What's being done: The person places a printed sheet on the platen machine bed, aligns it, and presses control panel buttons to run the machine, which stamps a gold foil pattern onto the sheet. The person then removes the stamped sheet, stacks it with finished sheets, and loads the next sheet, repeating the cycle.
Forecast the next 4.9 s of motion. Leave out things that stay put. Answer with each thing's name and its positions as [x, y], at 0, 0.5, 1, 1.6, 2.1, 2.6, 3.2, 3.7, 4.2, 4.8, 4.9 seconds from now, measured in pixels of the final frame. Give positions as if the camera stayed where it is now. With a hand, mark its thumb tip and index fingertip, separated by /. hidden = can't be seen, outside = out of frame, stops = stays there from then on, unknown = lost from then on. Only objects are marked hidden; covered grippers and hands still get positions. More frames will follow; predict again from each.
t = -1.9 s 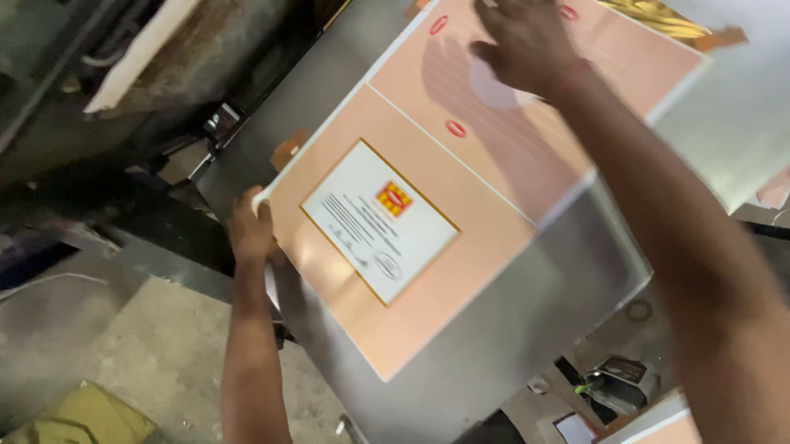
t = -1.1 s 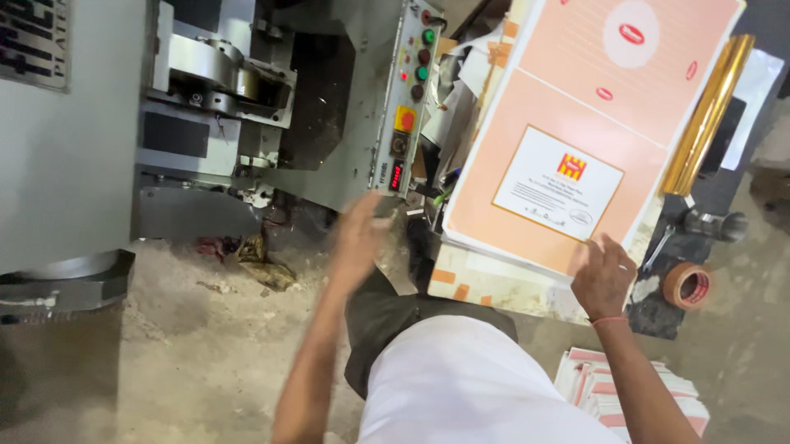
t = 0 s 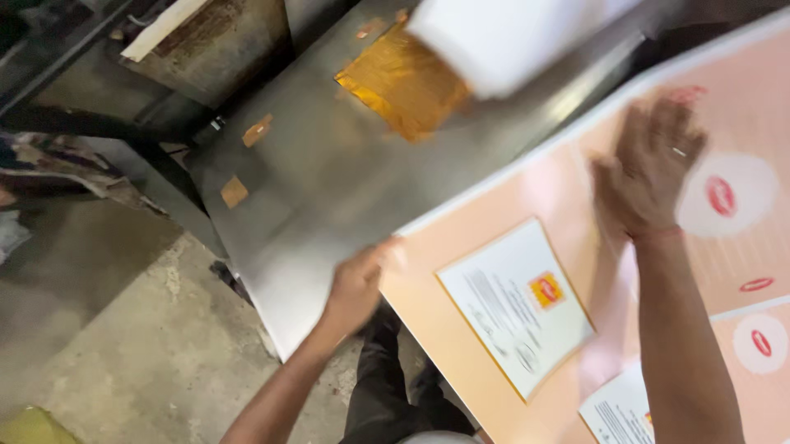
peach printed sheet: [611, 259] [433, 169] [358, 117] [358, 117] [358, 117] [358, 117] hidden hidden hidden hidden hidden
peach printed sheet: [728, 382] [728, 382] [728, 382] [681, 375] [680, 368] [655, 336] [425, 176] [360, 127] stops
peach printed sheet: hidden hidden hidden hidden hidden [724, 393] [724, 393] [724, 393] [664, 373] [664, 360] [667, 361]
black machine lever: [639, 231] [639, 231] [637, 203] hidden hidden hidden [615, 196] [638, 212] [643, 246] stops
left hand: [375, 266]/[393, 242] [281, 216]/[284, 200] [204, 162]/[198, 149] [454, 344]/[474, 328] [512, 387]/[515, 351] [453, 337]/[473, 319] [274, 221]/[276, 204] [202, 173]/[203, 163] [402, 302]/[417, 289] [516, 381]/[528, 349] [528, 385]/[544, 370]
right hand: [596, 155]/[642, 106] [395, 108]/[404, 85] [584, 191]/[593, 196] outside [539, 418]/[551, 395] [698, 234]/[749, 202] [390, 114]/[400, 96] [564, 202]/[579, 210] outside [542, 408]/[549, 390] [584, 400]/[604, 384]

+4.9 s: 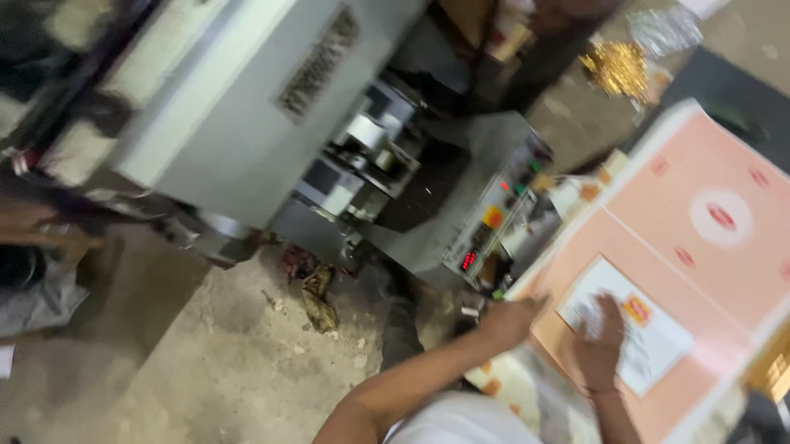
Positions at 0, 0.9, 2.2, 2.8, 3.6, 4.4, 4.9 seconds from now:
peach printed sheet: [673, 271] [434, 158] hidden hidden outside hidden hidden
peach printed sheet: hidden [682, 269] [682, 269] [679, 268] [441, 159] [297, 105] hidden
left hand: [525, 317]/[539, 301] [292, 215]/[292, 202] [503, 316]/[496, 276] [537, 322]/[569, 301] [305, 208]/[307, 194] [189, 176]/[189, 160] [401, 261]/[406, 240]
right hand: [583, 319]/[598, 297] [366, 102]/[372, 77] [641, 423]/[650, 400] [614, 297]/[641, 277] [393, 102]/[400, 74] [506, 169]/[518, 173] [612, 413]/[615, 396]

